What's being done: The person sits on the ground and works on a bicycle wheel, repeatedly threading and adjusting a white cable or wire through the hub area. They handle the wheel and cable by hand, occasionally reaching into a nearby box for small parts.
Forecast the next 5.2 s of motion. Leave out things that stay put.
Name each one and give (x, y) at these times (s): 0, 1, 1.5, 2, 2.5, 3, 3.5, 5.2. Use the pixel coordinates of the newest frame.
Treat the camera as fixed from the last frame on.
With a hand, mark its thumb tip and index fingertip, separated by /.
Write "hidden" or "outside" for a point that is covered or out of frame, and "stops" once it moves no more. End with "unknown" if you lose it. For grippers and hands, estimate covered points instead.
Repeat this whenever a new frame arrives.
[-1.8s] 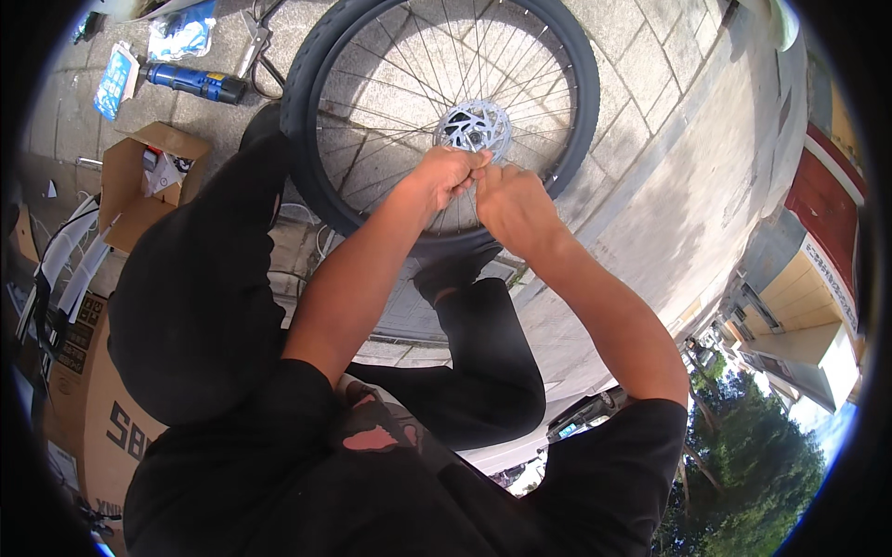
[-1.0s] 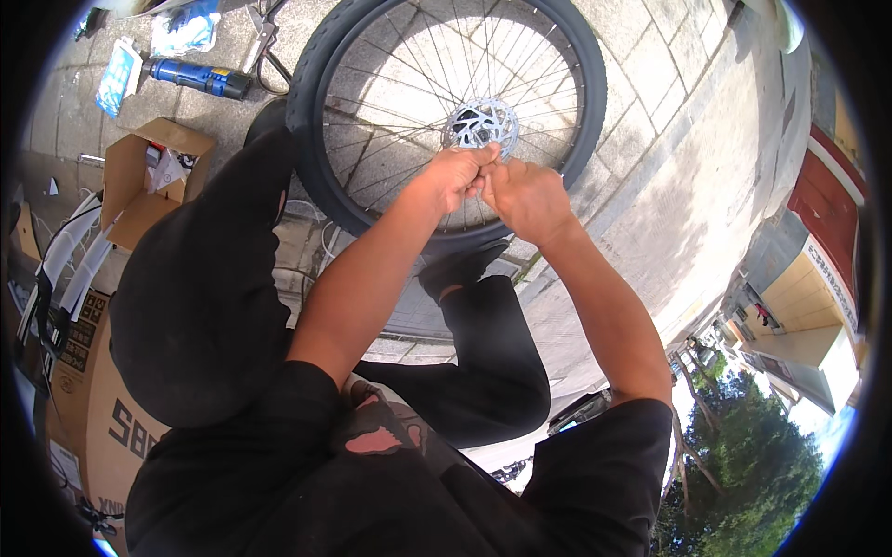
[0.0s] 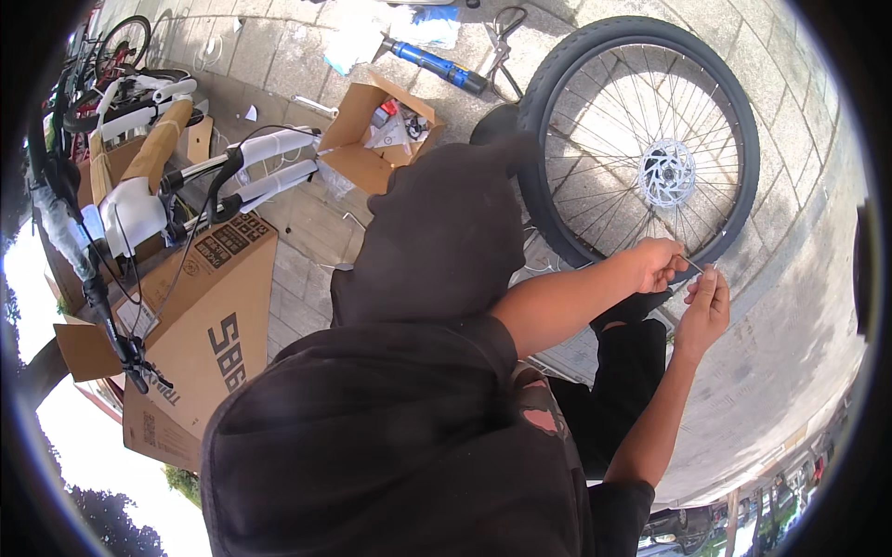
small metal hex key: (694, 266) (666, 346) (661, 294) (654, 256) (668, 198) (672, 183) (672, 184) hidden
left hand: (682, 247)/(683, 263) (649, 332)/(639, 352) (706, 398)/(703, 377) (630, 368)/(640, 358) (583, 369)/(613, 362) (585, 367)/(620, 354) (592, 366)/(622, 355) (592, 355)/(615, 338)
right hand: (712, 274)/(704, 267) (709, 328)/(701, 316) (682, 276)/(679, 263) (644, 258)/(645, 251) (666, 202)/(666, 203) (669, 187)/(670, 188) (668, 188)/(668, 187) (662, 120)/(664, 120)

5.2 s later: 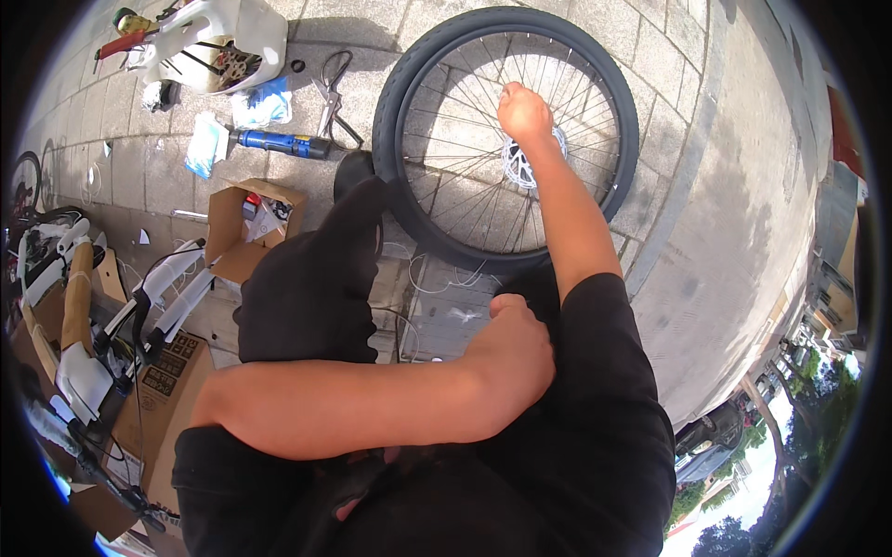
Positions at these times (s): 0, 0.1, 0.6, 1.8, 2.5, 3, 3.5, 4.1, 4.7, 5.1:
small metal hex key: hidden (549, 107) (519, 202) (537, 194) (500, 145) (537, 140) (570, 138) (550, 140) (559, 134) (557, 133)
left hand: (495, 375)/(514, 349) (501, 370)/(515, 344) (497, 395)/(520, 367) (501, 400)/(519, 375) (493, 393)/(506, 368) (508, 387)/(517, 363) (513, 373)/(518, 351) (499, 385)/(519, 354) (497, 389)/(515, 358) (490, 390)/(513, 359)
right hand: (504, 104)/(507, 102) (553, 97)/(554, 93) (505, 207)/(509, 209) (548, 202)/(532, 207) (468, 135)/(461, 148) (487, 120)/(501, 120) (588, 114)/(573, 127) (555, 132)/(550, 139) (565, 127)/(560, 133) (563, 125)/(557, 132)

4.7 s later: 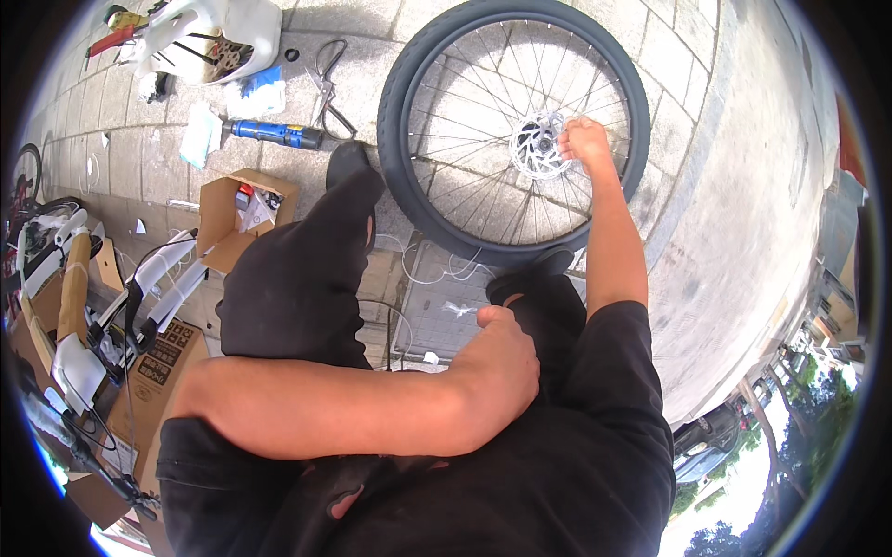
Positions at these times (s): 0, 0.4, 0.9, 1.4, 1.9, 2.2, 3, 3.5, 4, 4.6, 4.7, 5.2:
small metal hex key: (562, 128) (560, 127) (569, 136) (571, 179) (575, 190) (571, 188) (563, 182) (550, 162) stops
left hand: (481, 390)/(502, 359) (473, 392)/(500, 361) (494, 340)/(504, 320) (570, 173)/(573, 171) (560, 171)/(567, 170) (559, 170)/(566, 170) (558, 172)/(572, 180) (542, 167)/(555, 172) (533, 150)/(543, 163) (541, 150)/(551, 165) (544, 162)/(555, 177) (533, 155)/(543, 162)
right hand: (568, 121)/(563, 128) (566, 119)/(560, 127) (574, 126)/(570, 139) (569, 186)/(563, 191) (577, 195)/(579, 205) (578, 194)/(573, 201) (567, 181)/(556, 188) (544, 182)/(554, 184) (547, 186)/(555, 196) (537, 181)/(546, 172) (547, 175)/(550, 177) (551, 180)/(556, 186)

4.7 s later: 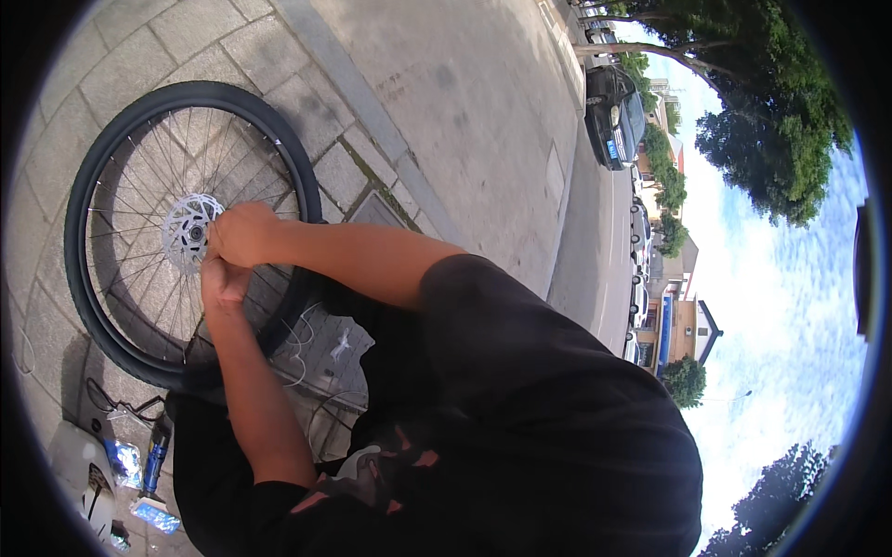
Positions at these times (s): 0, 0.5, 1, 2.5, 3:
small metal hex key: (210, 231) (205, 235) (205, 240) (218, 239) (225, 243)
right hand: (218, 241)/(223, 232) (217, 249)/(228, 238) (222, 261)/(230, 249) (245, 257)/(244, 247) (225, 237)/(234, 256)

